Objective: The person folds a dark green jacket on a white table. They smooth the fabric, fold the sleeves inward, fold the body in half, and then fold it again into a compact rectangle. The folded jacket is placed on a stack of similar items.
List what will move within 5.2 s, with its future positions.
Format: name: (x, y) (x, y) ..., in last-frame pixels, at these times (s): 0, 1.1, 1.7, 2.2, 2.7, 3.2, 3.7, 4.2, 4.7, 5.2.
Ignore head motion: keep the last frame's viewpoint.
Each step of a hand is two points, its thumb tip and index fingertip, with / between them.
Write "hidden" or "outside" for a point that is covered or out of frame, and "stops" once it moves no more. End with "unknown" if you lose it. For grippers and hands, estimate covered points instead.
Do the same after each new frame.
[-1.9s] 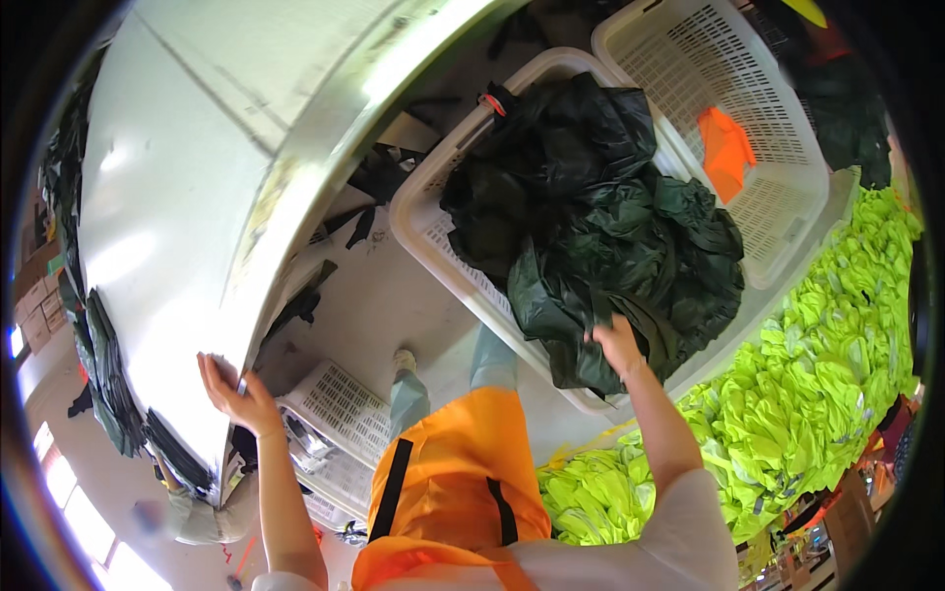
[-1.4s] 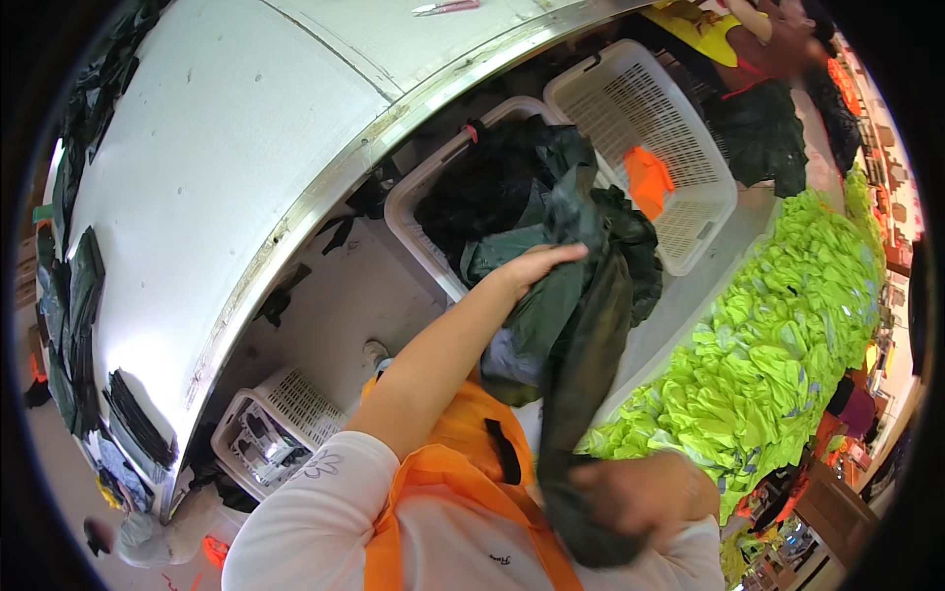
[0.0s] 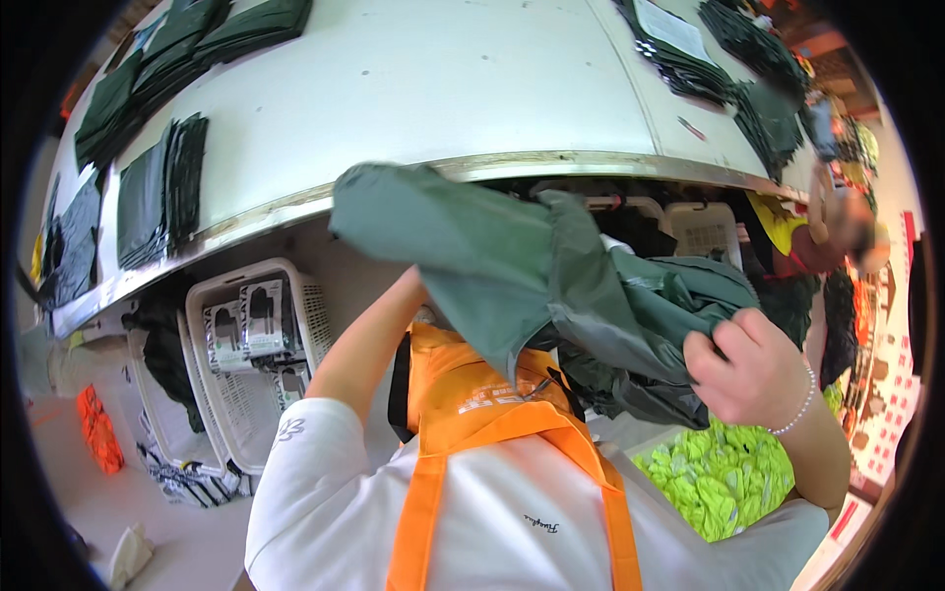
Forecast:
dark green jacket: (554, 281) (584, 350) (576, 106) (400, 69) (412, 85) (399, 104) (382, 101) (367, 104) (390, 82) (399, 81)
left hand: (503, 236)/(497, 212) (227, 175)/(250, 118) (182, 36)/(202, 22) (265, 28)/(268, 34) (261, 83)/(257, 73) (333, 78)/(318, 90) (318, 59)/(329, 52) (404, 92)/(411, 94) (429, 112)/(428, 111) (380, 81)/(372, 35)
right hand: (709, 370)/(713, 364) (770, 372)/(821, 378) (803, 82)/(769, 112) outside/(529, 19) (530, 34)/(542, 28) (545, 144)/(544, 120) (448, 96)/(450, 92) (469, 26)/(485, 16) (407, 40)/(401, 37) (421, 88)/(418, 95)

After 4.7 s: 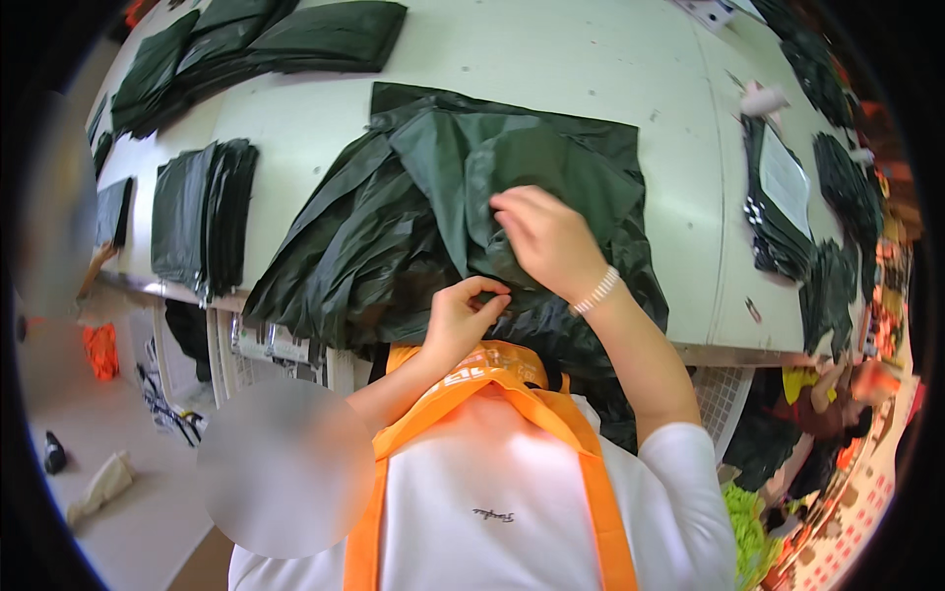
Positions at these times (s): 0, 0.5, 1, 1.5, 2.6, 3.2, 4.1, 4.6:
dark green jacket: (472, 229) (483, 221) (474, 230) (453, 235) (473, 236) (469, 233) (481, 221) (476, 211)
left hand: (504, 300)/(504, 292) (461, 282)/(465, 214) (465, 231)/(467, 211) (415, 193)/(398, 200) (458, 194)/(470, 162) (442, 181)/(431, 146) (522, 290)/(537, 263) (383, 133)/(371, 131)
right hand: (506, 221)/(500, 205) (506, 231)/(499, 230) (559, 248)/(556, 236) (632, 229)/(635, 228) (557, 199)/(563, 197) (528, 228)/(529, 205) (653, 209)/(664, 212) (462, 281)/(467, 244)

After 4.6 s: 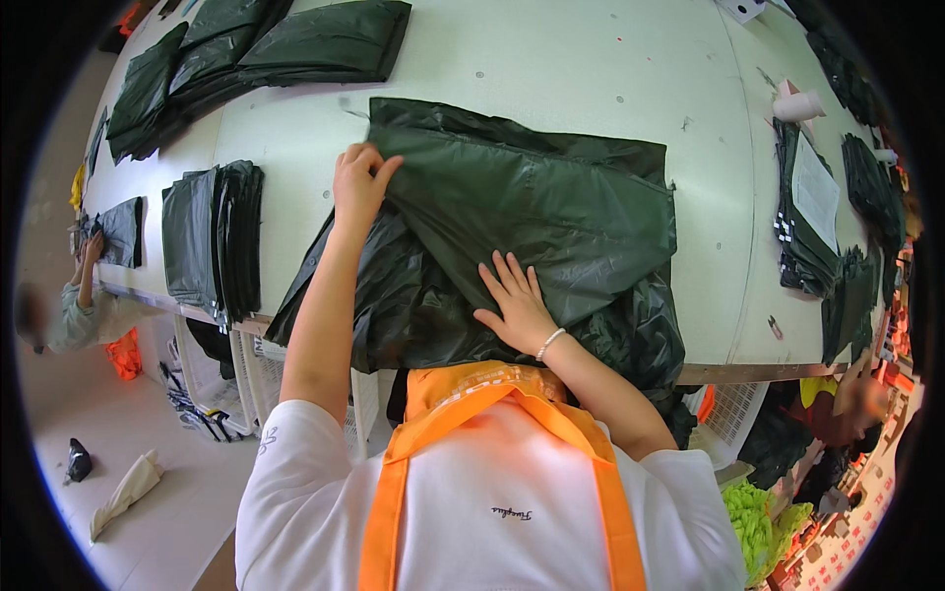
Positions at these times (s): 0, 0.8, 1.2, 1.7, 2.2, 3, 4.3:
dark green jacket: (495, 236) (491, 247) (492, 257) (489, 258) (479, 251) (491, 262) (496, 267)
left hand: (392, 158)/(378, 157) (514, 240)/(532, 216) (515, 254)/(527, 235) (511, 302)/(525, 272) (514, 296)/(528, 272) (511, 274)/(516, 260) (513, 210)/(513, 198)
right hand: (482, 311)/(487, 272) (535, 266)/(518, 241) (555, 342)/(548, 313) (537, 242)/(550, 247) (531, 188)/(536, 173) (535, 255)/(544, 250) (533, 214)/(535, 201)

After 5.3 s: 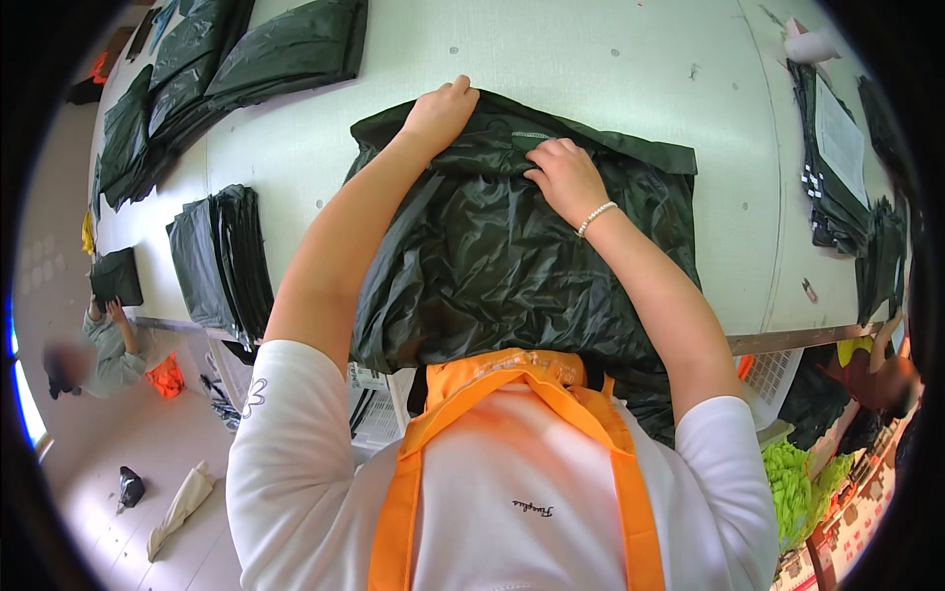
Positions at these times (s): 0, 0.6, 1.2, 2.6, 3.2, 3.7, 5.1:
dark green jacket: (509, 236) (503, 231) (513, 232) (515, 222) (519, 222) (516, 224) (543, 229)
left hand: (472, 111)/(470, 99) (463, 108)/(451, 100) (564, 171)/(560, 118) (584, 169)/(579, 114) (612, 139)/(600, 117) (610, 116)/(594, 127) (433, 123)/(410, 121)
right hand: (529, 173)/(532, 162) (529, 135)/(542, 142) (585, 123)/(577, 104) (593, 109)/(590, 94) (624, 127)/(630, 119) (621, 127)/(633, 117) (683, 144)/(687, 135)

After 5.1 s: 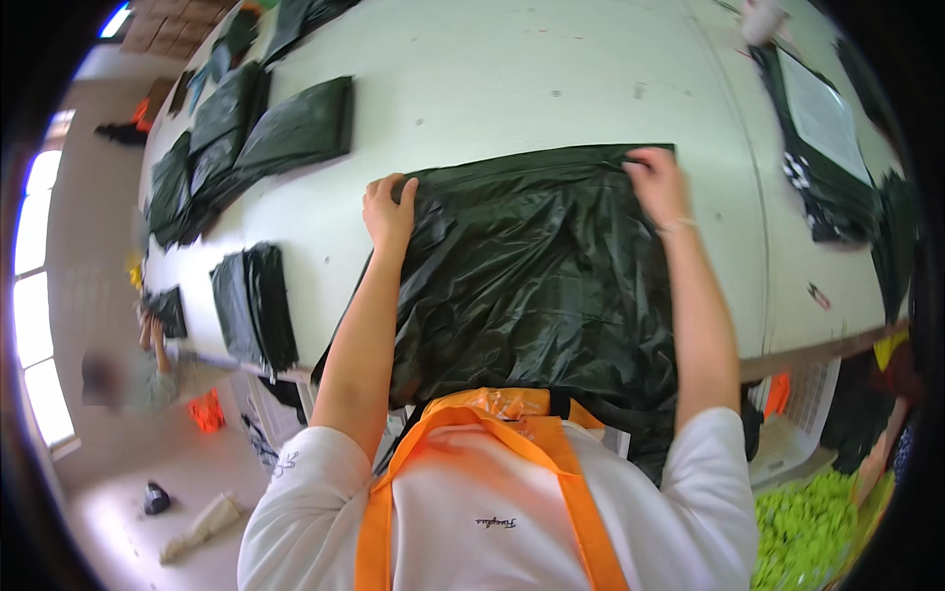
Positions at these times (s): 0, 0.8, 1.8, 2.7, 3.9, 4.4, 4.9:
dark green jacket: (517, 273) (511, 290) (459, 328) (441, 329) (441, 313) (511, 298) (498, 422)
pink thread snips: (818, 295) (714, 212) (325, 301) (302, 296) (608, 150) (800, 256) (800, 256)
left hand: (409, 187)/(393, 186) (393, 250)/(398, 245) (382, 270)/(380, 238) (362, 255)/(370, 242) (344, 275)/(328, 261) (556, 278)/(541, 263) (564, 512)/(586, 483)
right hand: (647, 169)/(649, 158) (719, 221)/(722, 205) (395, 262)/(396, 244) (363, 254)/(363, 237) (614, 153)/(625, 142) (680, 244)/(687, 228) (588, 329)/(582, 309)

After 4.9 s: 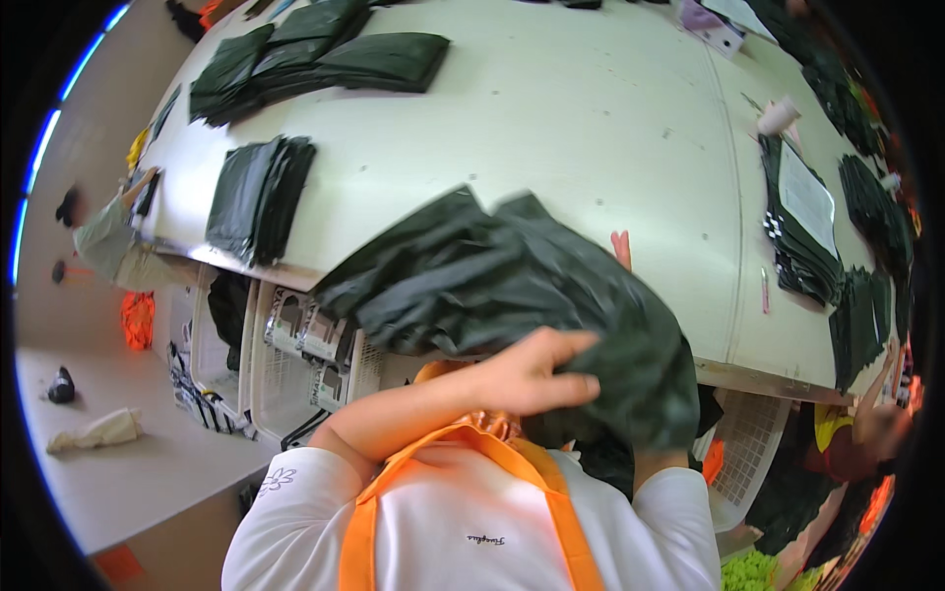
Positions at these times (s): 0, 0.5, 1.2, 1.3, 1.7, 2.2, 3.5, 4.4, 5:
dark green jacket: (524, 295) (533, 485) (464, 362) (532, 232) (513, 161) (539, 201) (554, 229) (557, 231) (562, 232)
left hand: (588, 384)/(605, 363) (442, 512)/(475, 497) (141, 57)/(121, 46) unknown
right hand: (594, 272)/(591, 255) (685, 462)/(693, 454) unknown

